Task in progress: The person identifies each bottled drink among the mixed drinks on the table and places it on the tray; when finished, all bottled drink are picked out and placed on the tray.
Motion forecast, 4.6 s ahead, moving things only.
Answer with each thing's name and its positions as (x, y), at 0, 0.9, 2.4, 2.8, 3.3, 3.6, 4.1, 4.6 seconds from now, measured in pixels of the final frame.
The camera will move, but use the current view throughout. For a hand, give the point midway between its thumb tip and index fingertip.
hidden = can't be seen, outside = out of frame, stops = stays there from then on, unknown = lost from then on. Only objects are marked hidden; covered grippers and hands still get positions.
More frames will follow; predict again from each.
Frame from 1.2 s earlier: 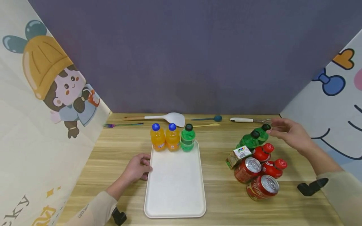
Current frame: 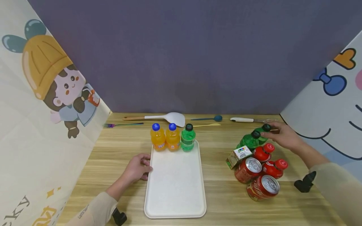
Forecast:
green soda bottle with black cap: (261, 134) (266, 129) (241, 107) (214, 115) (187, 125) (176, 134) (161, 149) (158, 158)
right hand: (265, 131) (274, 124) (251, 96) (219, 103) (188, 115) (176, 125) (159, 144) (154, 152)

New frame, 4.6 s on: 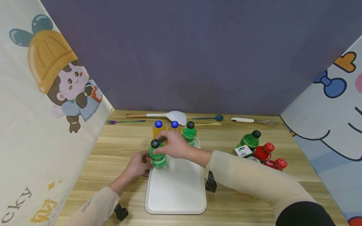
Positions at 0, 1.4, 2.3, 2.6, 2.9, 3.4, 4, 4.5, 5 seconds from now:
red bottle with red cap: (276, 165) (276, 165) (276, 165) (276, 165) (276, 165) (276, 165) (277, 167) (278, 167) (294, 153)
right hand: (155, 149) (174, 139) (259, 128) (277, 133) (285, 144) (284, 160) (277, 165) (281, 165) (304, 146)

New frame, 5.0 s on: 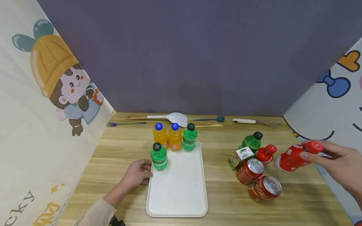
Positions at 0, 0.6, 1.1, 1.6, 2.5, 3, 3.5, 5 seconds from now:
red bottle with red cap: (295, 157) (285, 135) (241, 125) (207, 126) (180, 144) (176, 153) stops
right hand: (307, 148) (298, 121) (247, 115) (209, 118) (178, 138) (174, 147) (173, 149) (215, 137)

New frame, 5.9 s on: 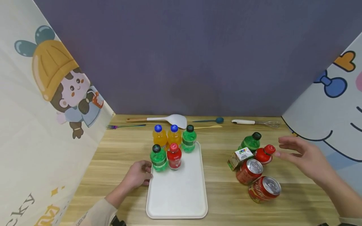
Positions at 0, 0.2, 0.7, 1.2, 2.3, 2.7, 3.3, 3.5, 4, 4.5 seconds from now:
red bottle with red cap: (264, 155) (264, 155) (264, 155) (264, 155) (265, 153) (272, 146) (271, 135) (258, 133) (223, 137) (204, 143)
right hand: (281, 147) (281, 150) (274, 152) (269, 153) (273, 149) (283, 140) (284, 126) (270, 124) (230, 129) (207, 137)

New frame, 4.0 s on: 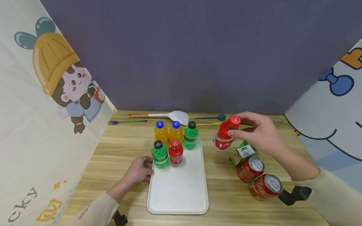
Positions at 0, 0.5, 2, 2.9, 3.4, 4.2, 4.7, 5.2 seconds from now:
red bottle with red cap: (226, 134) (206, 140) (192, 154) stops
green soda bottle with black cap: (247, 144) (247, 144) (247, 144) (247, 144) (247, 144) (247, 144) (256, 142) (258, 143)
right hand: (233, 127) (209, 134) (193, 149) (205, 140) (248, 129) (267, 136) (261, 137) (260, 137)

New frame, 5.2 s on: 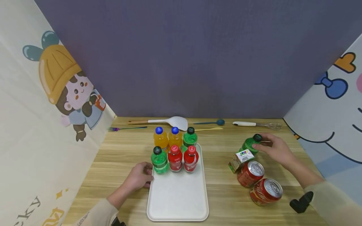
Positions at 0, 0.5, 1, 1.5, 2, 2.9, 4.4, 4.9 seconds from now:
green soda bottle with black cap: (251, 146) (251, 145) (252, 145) (255, 134) (252, 126) (207, 144) (177, 189) (177, 190)
right hand: (258, 141) (258, 141) (261, 139) (266, 127) (263, 116) (215, 135) (177, 186) (176, 186)

